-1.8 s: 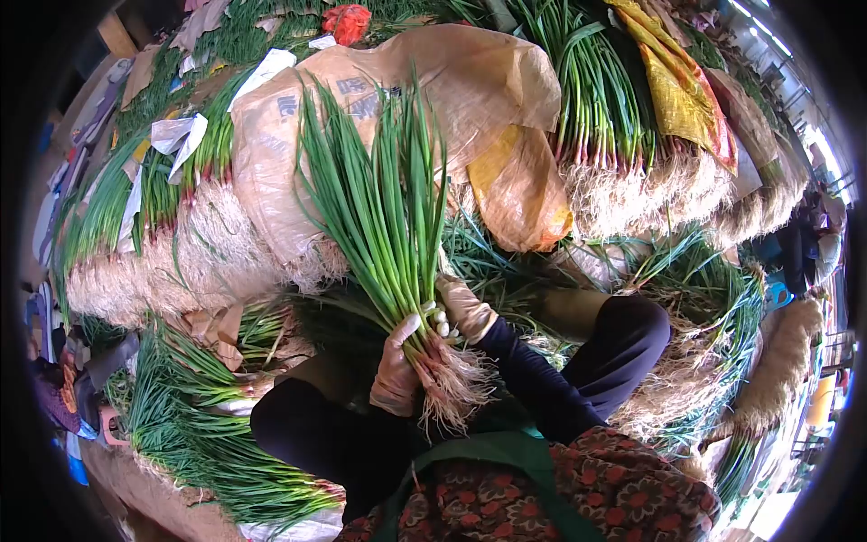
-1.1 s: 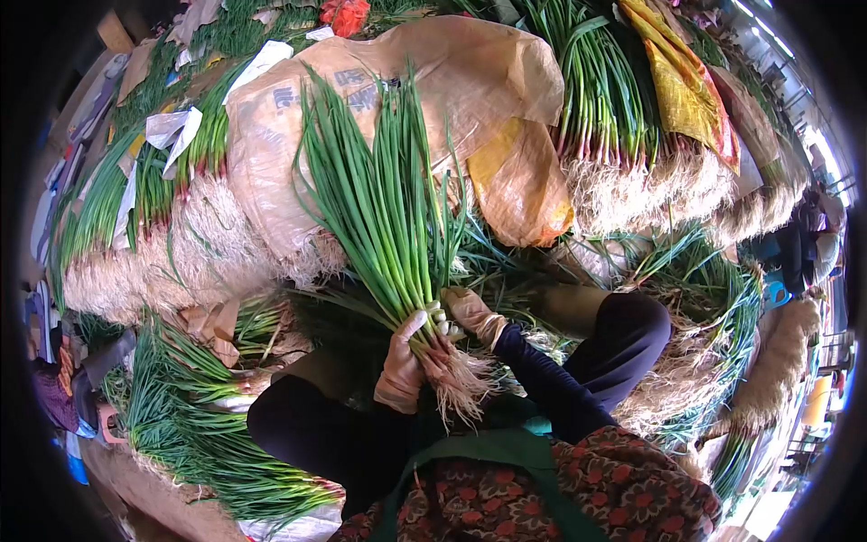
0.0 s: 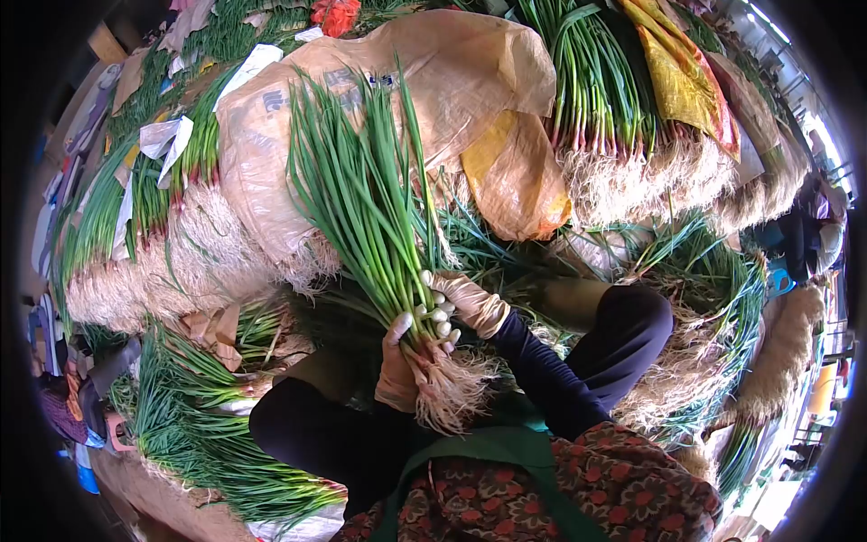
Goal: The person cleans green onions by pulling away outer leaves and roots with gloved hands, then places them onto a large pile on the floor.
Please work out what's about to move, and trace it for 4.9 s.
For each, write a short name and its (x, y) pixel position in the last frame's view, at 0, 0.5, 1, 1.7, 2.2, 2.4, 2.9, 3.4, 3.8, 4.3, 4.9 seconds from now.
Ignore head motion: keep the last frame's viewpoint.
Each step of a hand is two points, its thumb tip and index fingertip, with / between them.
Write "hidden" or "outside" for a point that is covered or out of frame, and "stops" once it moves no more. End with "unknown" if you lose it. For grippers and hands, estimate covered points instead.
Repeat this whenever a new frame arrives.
thick bunch of green onions: (383, 260) (373, 261) (372, 246) (398, 269) (398, 276) (396, 280) (428, 344) (324, 330) (136, 443) (269, 541) (276, 497)
single green onion: (423, 183) (423, 183) (426, 171) (434, 233) (442, 243) hidden hidden hidden hidden hidden hidden
left hand: (404, 313)/(436, 304) (383, 317)/(408, 306) (401, 311)/(434, 297) (403, 315)/(434, 301) (384, 329)/(419, 307) (389, 321)/(427, 298) (482, 316)/(504, 292) (404, 466)/(391, 398) (158, 515)/(139, 489) (317, 513)/(317, 504) (325, 484)/(325, 477)
right hand: (428, 275)/(430, 293) (442, 341)/(443, 340) (441, 241)/(441, 240) (435, 284)/(434, 288) (433, 296)/(423, 282) (525, 310)/(525, 286) (508, 382)/(486, 341) (500, 410)/(471, 378) (412, 386)/(407, 383) (407, 328)/(412, 332) (472, 299)/(473, 287)

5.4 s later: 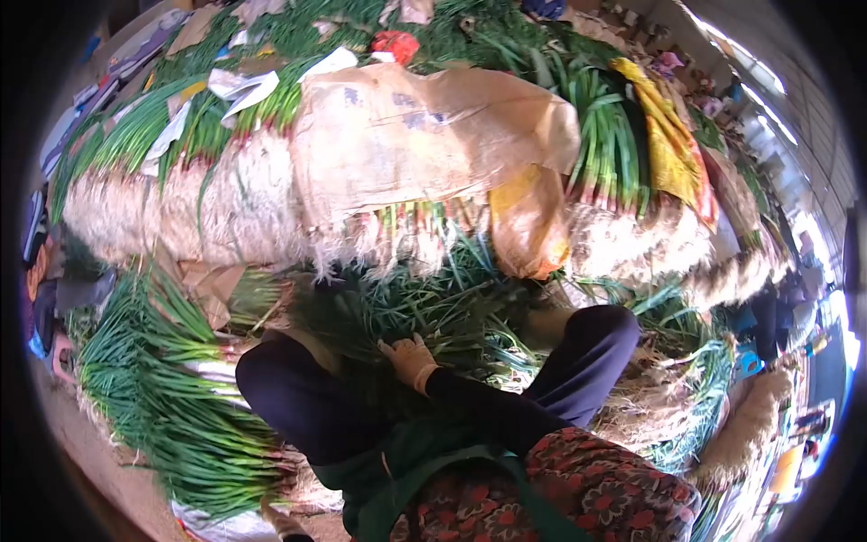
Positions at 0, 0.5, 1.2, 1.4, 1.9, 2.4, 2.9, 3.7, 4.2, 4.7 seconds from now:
tan woven sack with printing: (431, 135) (431, 135) (431, 135) (431, 135) (431, 135) (455, 136) (569, 41) (608, 147) (609, 155) (609, 155)
large bundle of green onions in white wrapping: (271, 115) (271, 115) (271, 115) (271, 115) (271, 115) (271, 115) (271, 115) (271, 115) (271, 115) (298, 109)
left hand: (269, 487)/(270, 484) (211, 490)/(200, 479) (236, 533)/(216, 512) (182, 492)/(161, 457) (309, 190)/(298, 186) (459, 169)/(462, 170) (445, 212)/(443, 203) (452, 224)/(457, 221) (261, 119)/(244, 107) (263, 93)/(244, 82)
right hand: (399, 357)/(388, 336) (480, 346)/(476, 327) (436, 303)/(444, 293) (437, 293)/(445, 293) (476, 269)/(476, 278) (458, 203)/(474, 155) (672, 55)/(663, 49) (703, 233)/(692, 232) (447, 141)/(441, 146) (334, 90)/(336, 87)

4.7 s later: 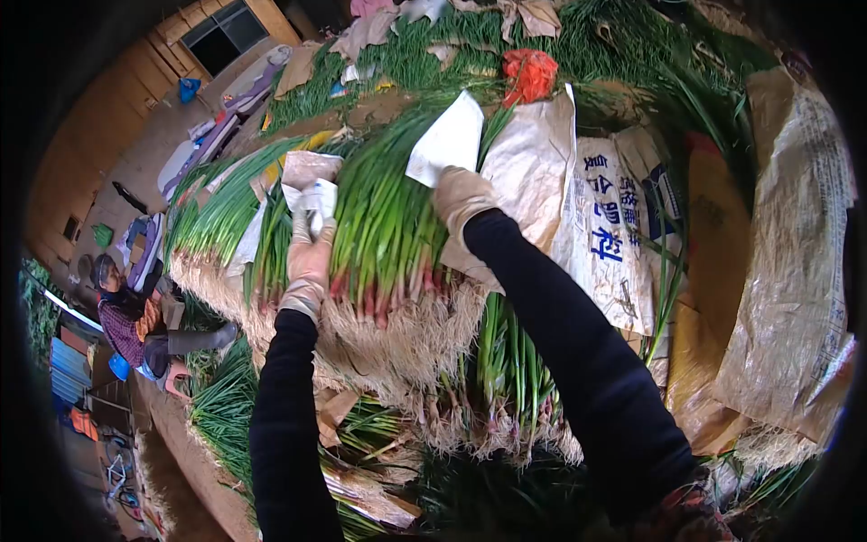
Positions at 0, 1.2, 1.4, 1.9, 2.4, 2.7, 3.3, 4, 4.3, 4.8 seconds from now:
large bundle of green onions in white wrapping: (393, 230) (617, 308) (631, 323) stops
small bunch of green onions: hidden hidden hidden (625, 506) outside (459, 498) (507, 476) (564, 381) (612, 386) (542, 502)
left hand: (330, 222)/(302, 203) (420, 421)/(434, 394) (441, 487)/(461, 458) outside/(590, 535) outside outside/(510, 528) (536, 533)/(547, 518) (599, 437)/(599, 421) (602, 442)/(600, 433) outside
right hand: (443, 194)/(447, 184) (699, 325)/(705, 289) (718, 391)/(719, 365) outside (581, 526)/(573, 525) (574, 478)/(585, 467) (571, 491)/(566, 489) unknown

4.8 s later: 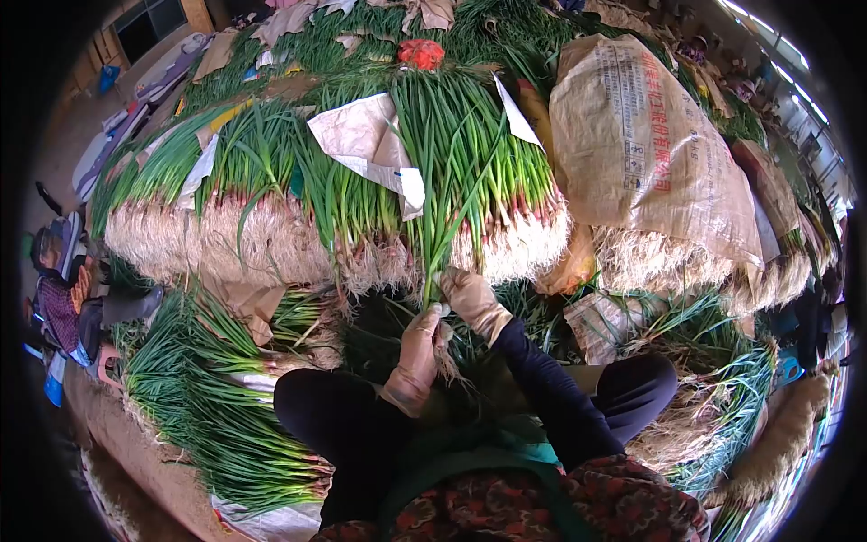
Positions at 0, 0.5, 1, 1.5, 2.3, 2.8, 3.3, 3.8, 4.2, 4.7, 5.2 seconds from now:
small bunch of green onions: (433, 251) (408, 236) (392, 247) (410, 254) (387, 259) (431, 261) (431, 263) (395, 251) (419, 255) (416, 260) (400, 257)
left hand: (436, 309)/(446, 312) (418, 297)/(421, 303) (432, 299)/(432, 294) (450, 300)/(459, 295) (417, 292)/(423, 287) (452, 309)/(456, 308) (455, 311)/(458, 308) (421, 292)/(432, 282) (440, 297)/(451, 297) (440, 300)/(438, 300) (430, 289)/(439, 287)
right hand: (437, 276)/(442, 282) (460, 321)/(466, 319) (455, 290)/(452, 283) (443, 338)/(441, 329) (440, 297)/(436, 300) (461, 277)/(455, 276) (454, 277)/(453, 286) (495, 233)/(499, 219) (456, 325)/(452, 318) (440, 285)/(442, 288) (482, 238)/(482, 238)

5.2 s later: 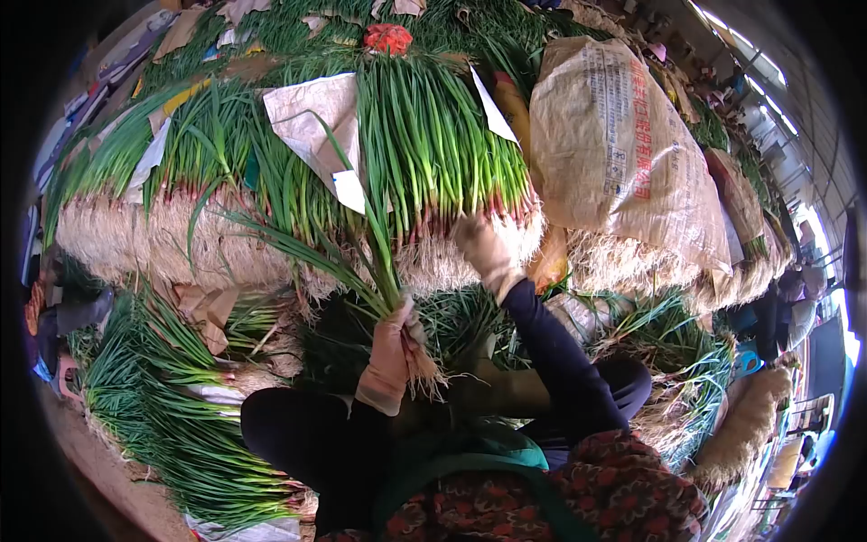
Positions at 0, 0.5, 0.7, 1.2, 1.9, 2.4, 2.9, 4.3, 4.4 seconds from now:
small bunch of green onions: (373, 264) (377, 264) (368, 260) (388, 267) (374, 260) (376, 263) (372, 264) (410, 276) (420, 282)
left hand: (407, 300)/(416, 297) (403, 299)/(408, 317) (391, 298)/(398, 319) (416, 308)/(423, 310) (399, 300)/(413, 289) (407, 303)/(415, 306) (392, 300)/(407, 302) (438, 331)/(443, 327) (446, 338)/(450, 335)
right hand: (458, 241)/(457, 240) (443, 245)/(442, 239) (453, 238)/(465, 245) (424, 277)/(420, 275) (457, 200)/(463, 202) (445, 255)/(440, 249) (464, 251)/(456, 245) (458, 295)/(456, 284) (481, 283)/(487, 269)

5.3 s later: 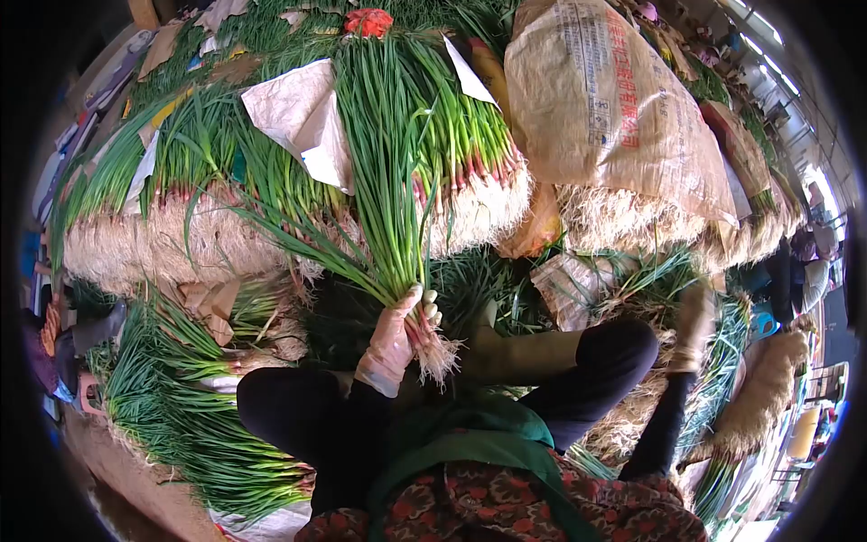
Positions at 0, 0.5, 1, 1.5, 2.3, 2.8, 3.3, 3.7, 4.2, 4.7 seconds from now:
small bunch of green onions: (389, 241) (380, 257) (385, 254) (278, 232) (345, 228) (293, 220) (316, 225) (302, 222) (321, 230) (329, 232)
left hand: (416, 290)/(422, 290) (409, 306)/(416, 307) (408, 305)/(419, 303) (327, 279)/(340, 271) (387, 270)/(395, 273) (322, 258)/(338, 260) (358, 262)/(369, 263) (341, 257)/(351, 264) (363, 265)/(372, 273) (367, 278)/(371, 287)
right hand: (684, 296)/(696, 282) (423, 271)/(422, 275) (416, 259)/(413, 273) (413, 280)/(406, 275) (393, 226)/(381, 231) (391, 261)/(385, 261) (381, 261)/(380, 254) (401, 187)/(407, 184) (386, 270)/(382, 279) (401, 248)/(402, 247)

